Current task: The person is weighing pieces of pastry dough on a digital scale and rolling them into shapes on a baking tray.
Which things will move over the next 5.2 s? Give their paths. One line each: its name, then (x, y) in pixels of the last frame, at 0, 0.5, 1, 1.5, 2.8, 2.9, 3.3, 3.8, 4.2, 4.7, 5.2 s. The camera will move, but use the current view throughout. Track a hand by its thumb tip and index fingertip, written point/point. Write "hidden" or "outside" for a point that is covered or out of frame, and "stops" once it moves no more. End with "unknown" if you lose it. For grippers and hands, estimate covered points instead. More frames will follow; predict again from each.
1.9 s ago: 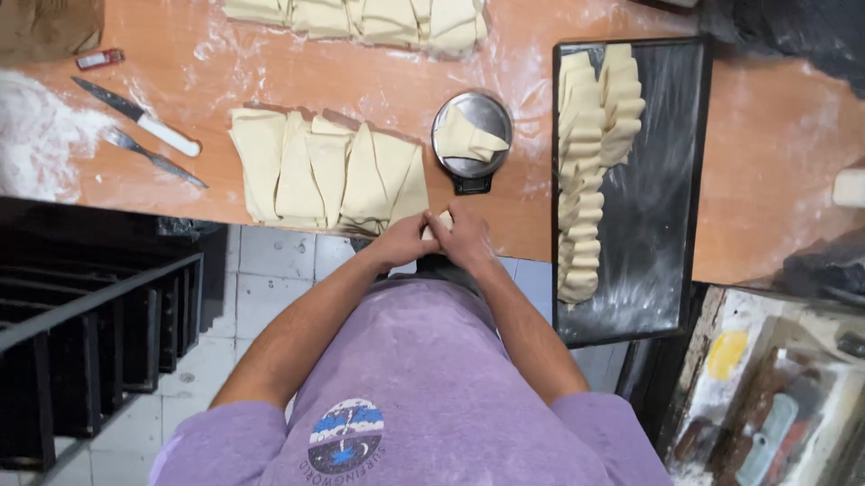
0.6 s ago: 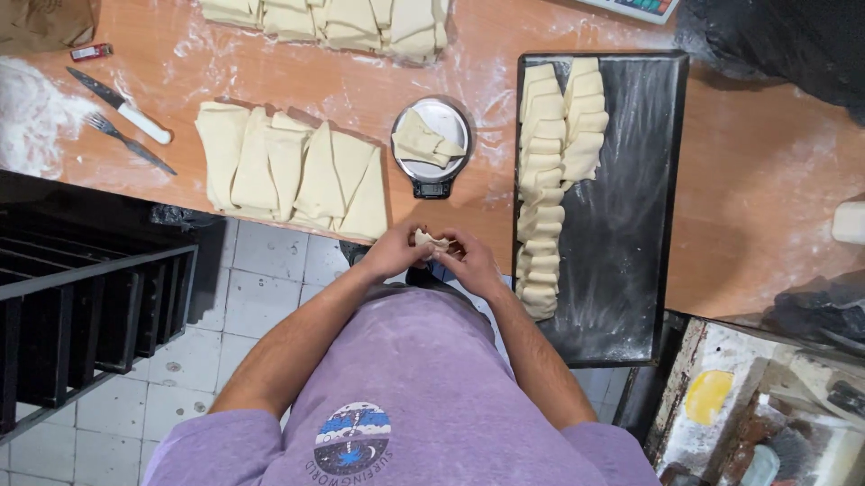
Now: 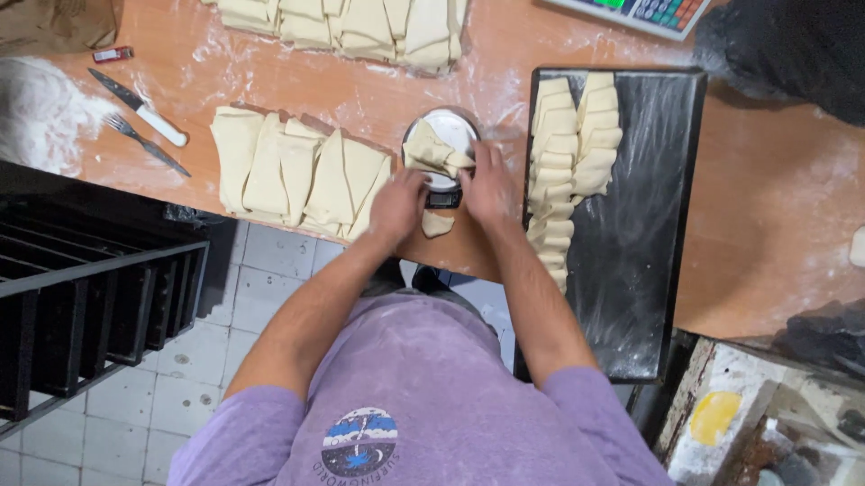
pastry dough triangle: (432, 151) (446, 164) (453, 177) (533, 257) (582, 362) (582, 362) (582, 362) (582, 362) (582, 362) hidden hidden
small dough scrap: (437, 224) (437, 224) (437, 224) (437, 224) (437, 224) (437, 224) (437, 224) (437, 224) (437, 224) (437, 224) (434, 242)
pastry dough triangle: (373, 197) (373, 197) (373, 197) (373, 197) (373, 197) (373, 197) (433, 226) (395, 239) (423, 235) (439, 157) (444, 161)
left hand: (425, 194)/(426, 180) (415, 179)/(427, 165) (420, 161)/(436, 127) (522, 250)/(511, 242) (454, 338)/(455, 327) (432, 334)/(432, 323) (334, 318)/(339, 304) (359, 251)/(377, 237) (421, 203)/(412, 194) (420, 136)/(412, 112) (417, 246)/(424, 233)
right hand: (463, 169)/(473, 146) (487, 203)/(497, 195) (504, 211)/(507, 205) (516, 263)/(526, 254) (489, 297)/(494, 292) (442, 286)/(448, 271) (381, 229)/(388, 221) (363, 265)/(370, 229) (421, 250)/(419, 246) (463, 188)/(458, 190) (443, 250)/(448, 228)

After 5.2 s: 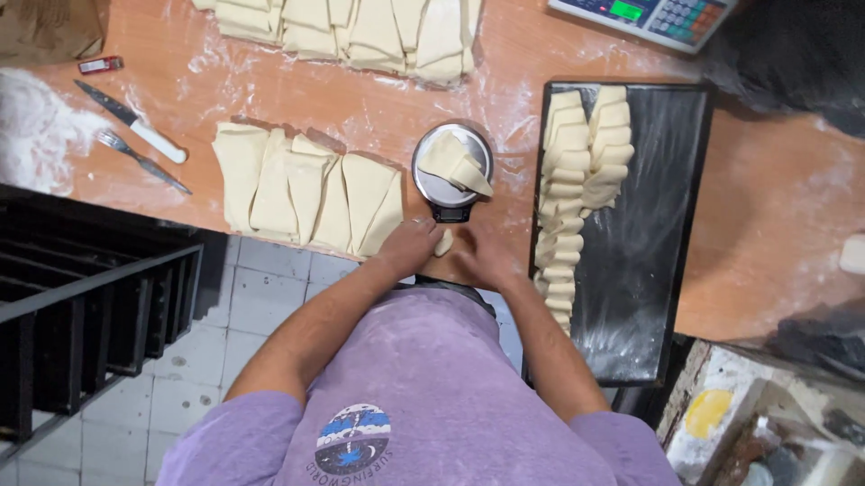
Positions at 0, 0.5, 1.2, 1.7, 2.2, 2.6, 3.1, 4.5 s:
small dough scrap: (443, 242) (423, 255) (375, 289) (445, 277) (471, 274) (457, 261) (432, 243) (465, 265)
left hand: (432, 247)/(439, 235) (415, 263)/(416, 247) (376, 289)/(380, 272) (439, 272)/(436, 266) (465, 272)/(463, 270) (453, 263)/(450, 256) (417, 217)/(416, 208) (463, 259)/(459, 250)
right hand: (458, 251)/(463, 231) (425, 262)/(426, 244) (452, 196)/(455, 169) (445, 284)/(445, 268) (471, 283)/(472, 270) (467, 271)/(469, 258) (442, 182)/(448, 162) (481, 271)/(482, 264)

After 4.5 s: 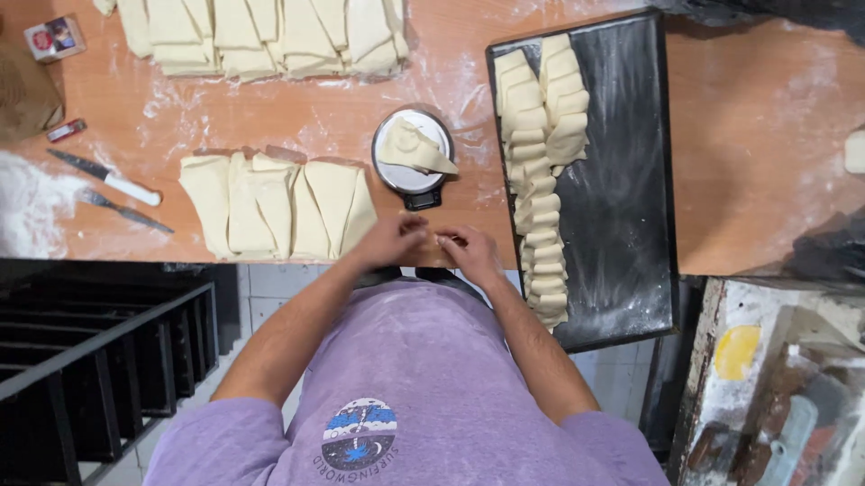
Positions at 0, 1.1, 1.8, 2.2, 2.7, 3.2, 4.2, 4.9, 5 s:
small dough scrap: (432, 236) (403, 219) (411, 221) stops
pastry dough triangle: (412, 149) (412, 149) (431, 158) (440, 164) (518, 274) (550, 323) (571, 321) stops
pastry dough triangle: (359, 213) (359, 213) (359, 213) (359, 213) (359, 213) (359, 213) (399, 193) (362, 203) (387, 221)
left hand: (424, 229)/(421, 221) (399, 225)/(398, 216) (386, 173)/(402, 142) (398, 137)/(402, 119) (530, 238)/(525, 253) (550, 320)/(560, 302) (345, 292)/(350, 282) (341, 209)/(351, 203) (353, 211)/(363, 202)
right hand: (442, 238)/(444, 231) (446, 203)/(451, 185) (472, 193)/(478, 193) (483, 198)/(489, 191) (515, 277)/(532, 265) (545, 343)/(571, 336) (394, 236)/(390, 226) (352, 228)/(357, 213) (358, 230)/(373, 188)

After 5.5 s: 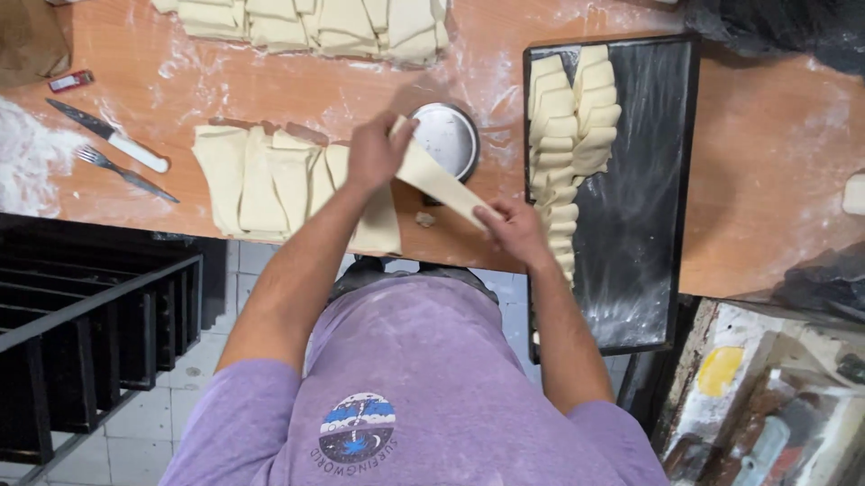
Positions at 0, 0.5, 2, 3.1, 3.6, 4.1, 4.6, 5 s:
pastry dough triangle: (435, 178) (423, 150) (488, 166) stops
torn dough strip: hidden hidden hidden (333, 215) (295, 180) (446, 265) (514, 288) (477, 310)
long dough piece: hidden hidden hidden hidden (426, 125) (319, 99) stops
left hand: (415, 123)/(400, 129) (395, 176)/(384, 158) (209, 28)/(207, 22) (385, 209)/(390, 156) (280, 150)/(276, 142) (381, 206)/(379, 189) (487, 261)/(490, 247) (460, 283)/(468, 273)
right hand: (478, 211)/(477, 216) (459, 176)/(473, 157) (419, 227)/(420, 205) (398, 202)/(412, 171) (463, 152)/(469, 132) (420, 255)/(405, 239) (495, 247)/(488, 242) (486, 230)/(471, 221)

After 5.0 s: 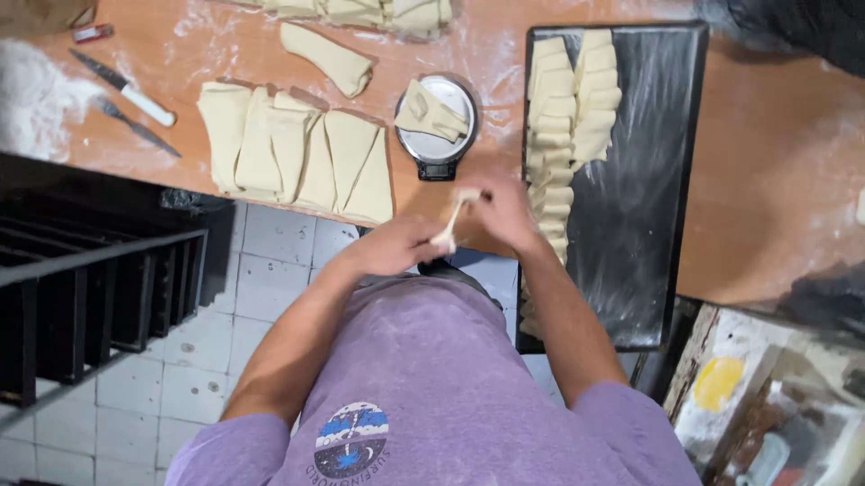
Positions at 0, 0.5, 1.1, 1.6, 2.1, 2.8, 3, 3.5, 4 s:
pastry dough triangle: (430, 115) (430, 115) (430, 115) (430, 115) (409, 109) (400, 94) (406, 106) (418, 122) (454, 141)
torn dough strip: (447, 235) (432, 236) (462, 234) (464, 235) (420, 193) (440, 204) stops
left hand: (443, 242)/(452, 236) (426, 233)/(424, 229) (452, 230)/(450, 246) (450, 227)/(450, 231) (449, 207)/(453, 178) (393, 129)/(406, 96) (391, 132)/(409, 102) (401, 139)/(419, 123) (420, 136)/(415, 122)
right hand: (473, 197)/(459, 187) (434, 190)/(427, 173) (461, 235)/(457, 225) (456, 232)/(458, 219) (447, 150)/(451, 138) (437, 120)/(436, 107) (419, 141)/(413, 124) (471, 160)/(475, 136) (504, 178)/(508, 172)

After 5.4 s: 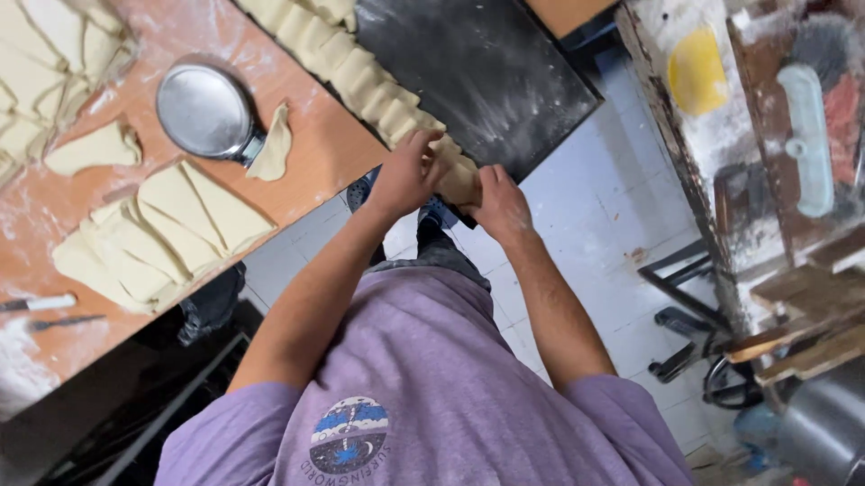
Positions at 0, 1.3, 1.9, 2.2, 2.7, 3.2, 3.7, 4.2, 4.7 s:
pastry dough triangle: (459, 182) (341, 214) hidden hidden hidden hidden hidden hidden hidden
pastry dough triangle: (230, 212) (227, 187) (81, 201) (123, 187) (99, 151) (79, 160) stops
torn dough strip: (273, 149) (273, 149) (273, 149) (273, 149) (273, 149) (286, 179) (267, 194) (269, 245) (317, 211)
left hand: (437, 160)/(438, 131) (209, 254)/(218, 247) outside/(1, 167) (56, 155)/(71, 166) (90, 156)/(59, 141) (161, 237)/(138, 199) (142, 261)/(164, 246) (152, 309)/(164, 283) (229, 254)/(238, 236)
right hand: (467, 206)/(482, 177) (195, 188)/(201, 183) (52, 178)/(59, 161) (120, 188)/(149, 185) (149, 155)/(176, 144) (204, 213)/(200, 198) (127, 190)/(116, 183) (146, 178)/(120, 165) (239, 250)/(244, 232)

